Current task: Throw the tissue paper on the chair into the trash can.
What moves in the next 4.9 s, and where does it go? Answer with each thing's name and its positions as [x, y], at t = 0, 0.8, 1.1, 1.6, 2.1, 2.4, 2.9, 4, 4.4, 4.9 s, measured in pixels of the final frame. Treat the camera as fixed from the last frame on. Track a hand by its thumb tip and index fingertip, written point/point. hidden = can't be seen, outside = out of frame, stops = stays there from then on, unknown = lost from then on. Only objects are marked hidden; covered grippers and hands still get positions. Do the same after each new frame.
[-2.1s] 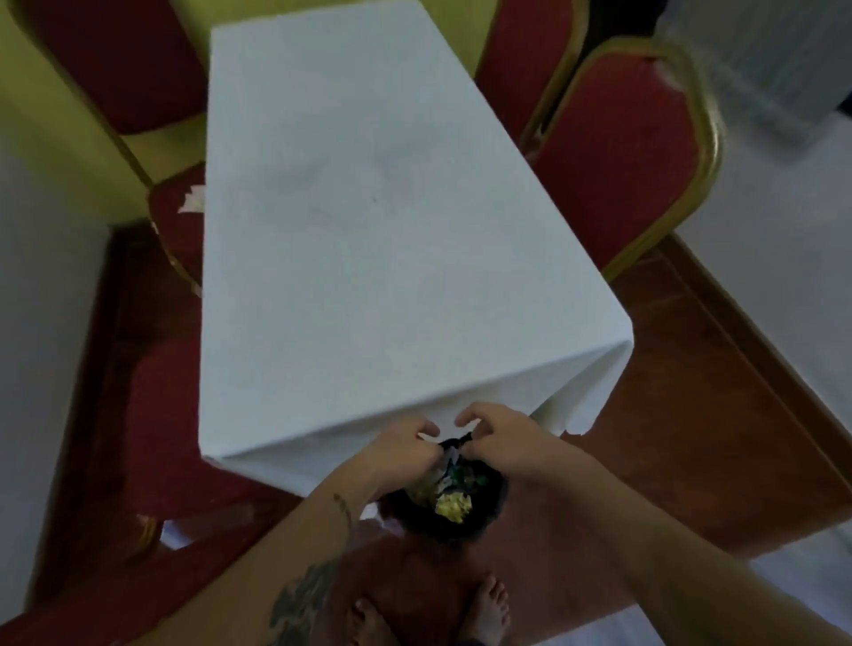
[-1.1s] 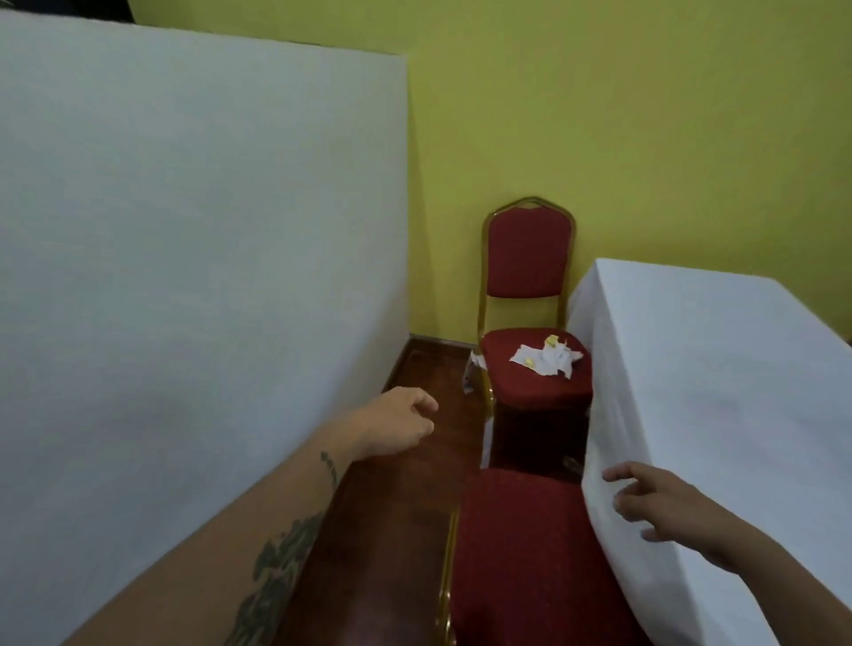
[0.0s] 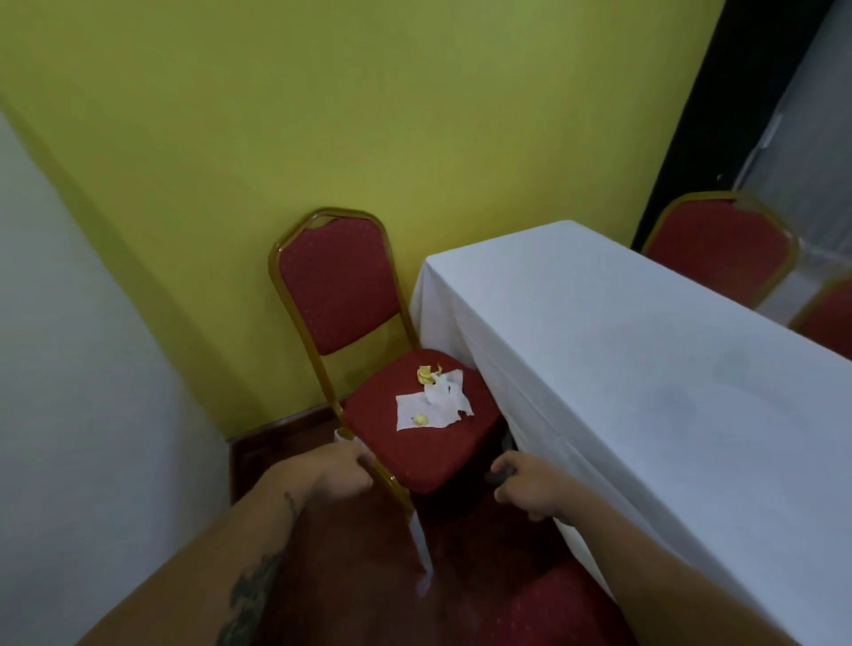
flat white tissue: [421, 412] [421, 412] [431, 408] [435, 420] [429, 387] [419, 403] [418, 398] outside outside outside
crumpled off-white tissue: [450, 393] [450, 393] [447, 379] [457, 388] [464, 412] [465, 423] [464, 418] outside hidden hidden
crumpled yellow paper: [427, 374] [427, 374] [427, 374] [427, 374] [436, 368] [432, 383] [431, 360] outside outside outside
left hand: [368, 481]/[381, 472] [414, 393]/[414, 383] [430, 417]/[428, 391] [417, 416]/[426, 408] [427, 370]/[434, 352] [432, 384]/[429, 374] [426, 365]/[432, 362] outside outside outside
right hand: [501, 495]/[493, 474] [438, 388]/[451, 381] [441, 383]/[453, 369] [453, 389]/[457, 390] [463, 394]/[464, 392] [467, 402]/[467, 401] [469, 392]/[463, 397] outside unknown

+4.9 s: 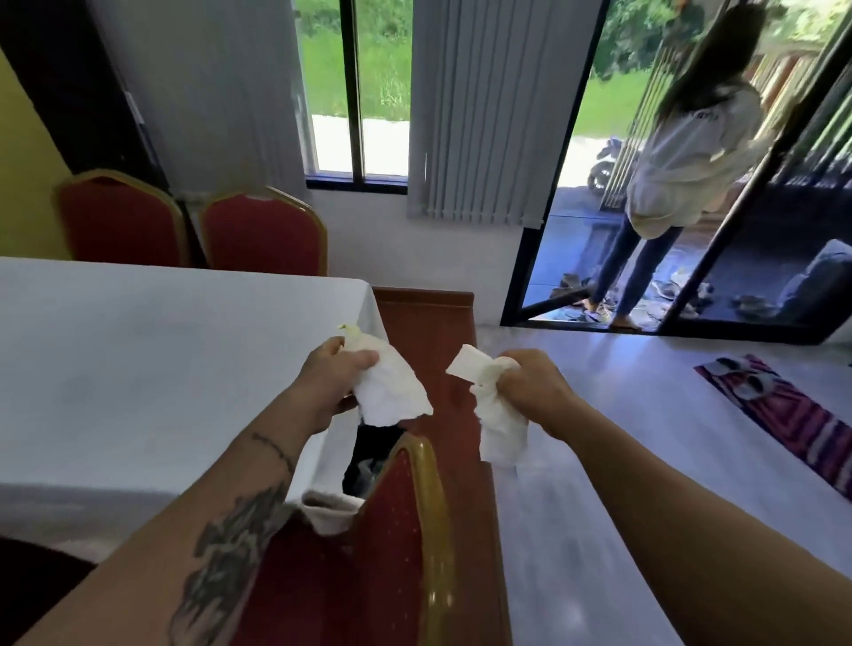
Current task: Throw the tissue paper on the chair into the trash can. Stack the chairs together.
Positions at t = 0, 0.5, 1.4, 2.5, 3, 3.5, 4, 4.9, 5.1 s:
flat white tissue: [387, 382] [383, 389] [402, 473] [383, 471] stops
crumpled off-white tissue: [494, 401] [461, 379] [415, 436] [374, 452] [366, 475] stops
red chair with gold frame: [353, 573] [353, 573] [353, 573] [353, 573] [353, 573] [353, 573] outside outside outside
left hand: [374, 355]/[367, 343] [380, 353]/[369, 351] [381, 407]/[376, 420] [372, 419]/[374, 413] [368, 331]/[359, 335] [333, 434]/[316, 427] [419, 564]/[393, 553] outside/[323, 645] outside
right hand: [505, 379]/[489, 383] [469, 349]/[458, 354] [407, 380]/[410, 375] [390, 402]/[387, 403] [379, 325]/[366, 329] [361, 405]/[341, 407] [458, 543]/[391, 550] [353, 605]/[333, 575] [349, 575]/[334, 542]

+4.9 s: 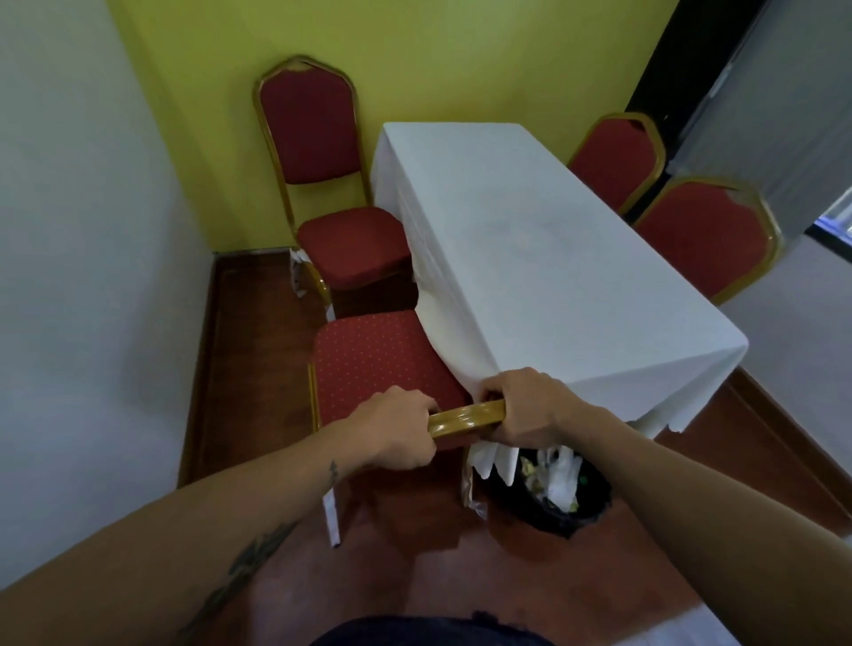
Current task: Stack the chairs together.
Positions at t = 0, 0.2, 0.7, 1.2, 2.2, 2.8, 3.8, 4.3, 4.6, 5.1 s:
red chair with gold frame: [393, 400] [394, 392] [394, 376] [366, 363] [360, 357] [370, 345] [371, 328] [368, 317] [371, 288] [371, 288]
left hand: [430, 446]/[444, 429] [422, 442]/[434, 442] [343, 408]/[353, 401] [224, 310]/[220, 310] [254, 280]/[243, 274] [271, 236]/[268, 233] [305, 208]/[290, 207] [300, 168]/[293, 192] [242, 122]/[245, 124] [201, 70]/[208, 72]
right hand: [474, 436]/[483, 415] [488, 429]/[502, 409] [431, 416]/[451, 406] [295, 383]/[320, 371] [265, 346]/[293, 335] [265, 291]/[299, 288] [285, 258]/[315, 255] [277, 203]/[312, 204] [256, 157]/[283, 151] [237, 93]/[260, 91]

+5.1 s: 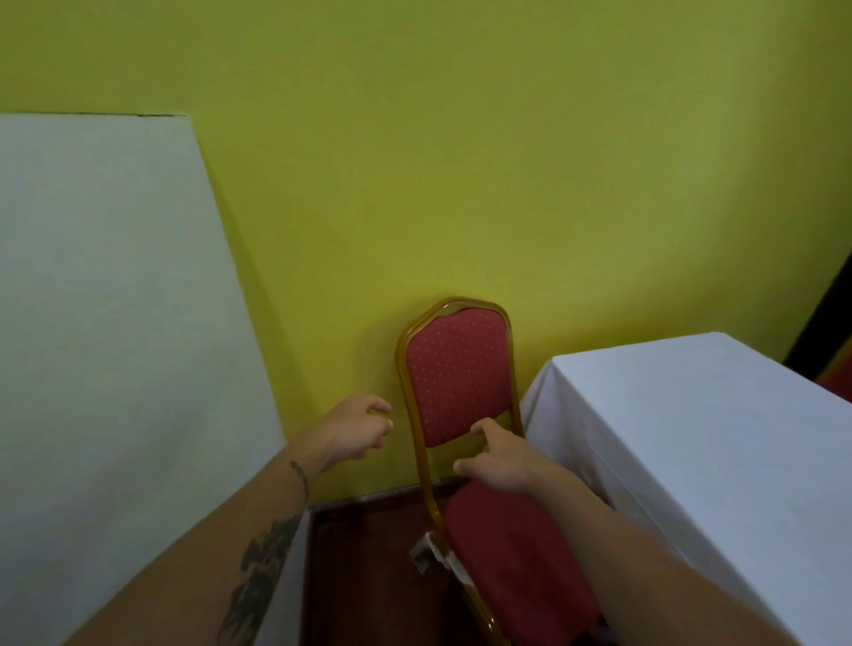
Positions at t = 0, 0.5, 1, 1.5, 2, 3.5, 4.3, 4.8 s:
red chair with gold frame: [490, 480] [490, 480] [475, 467] [437, 486] [402, 503] [482, 516] [505, 533] [542, 524]
left hand: [389, 423]/[393, 412] [405, 335]/[407, 331] [407, 343]/[409, 338] [355, 370]/[357, 363] [323, 402]/[314, 402] [396, 451]/[392, 438] [431, 482]/[417, 464] [500, 466]/[475, 455]
right hand: [451, 462]/[470, 428] [435, 332]/[446, 329] [419, 314]/[449, 317] [362, 337]/[394, 334] [316, 364]/[351, 346] [378, 530]/[411, 464] [414, 577]/[445, 505] [498, 565]/[508, 502]

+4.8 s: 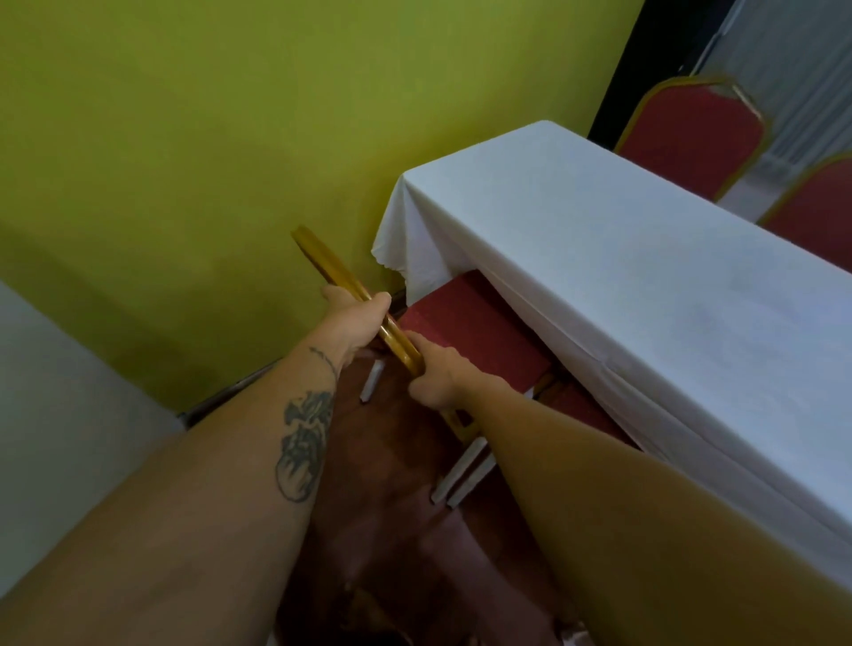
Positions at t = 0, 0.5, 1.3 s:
red chair with gold frame: [426, 340] [443, 345] [457, 344]
left hand: [387, 294]/[354, 293] [404, 316]/[392, 330] [412, 319]/[407, 324]
right hand: [410, 387]/[402, 327] [458, 444]/[446, 398] [491, 425]/[499, 403]

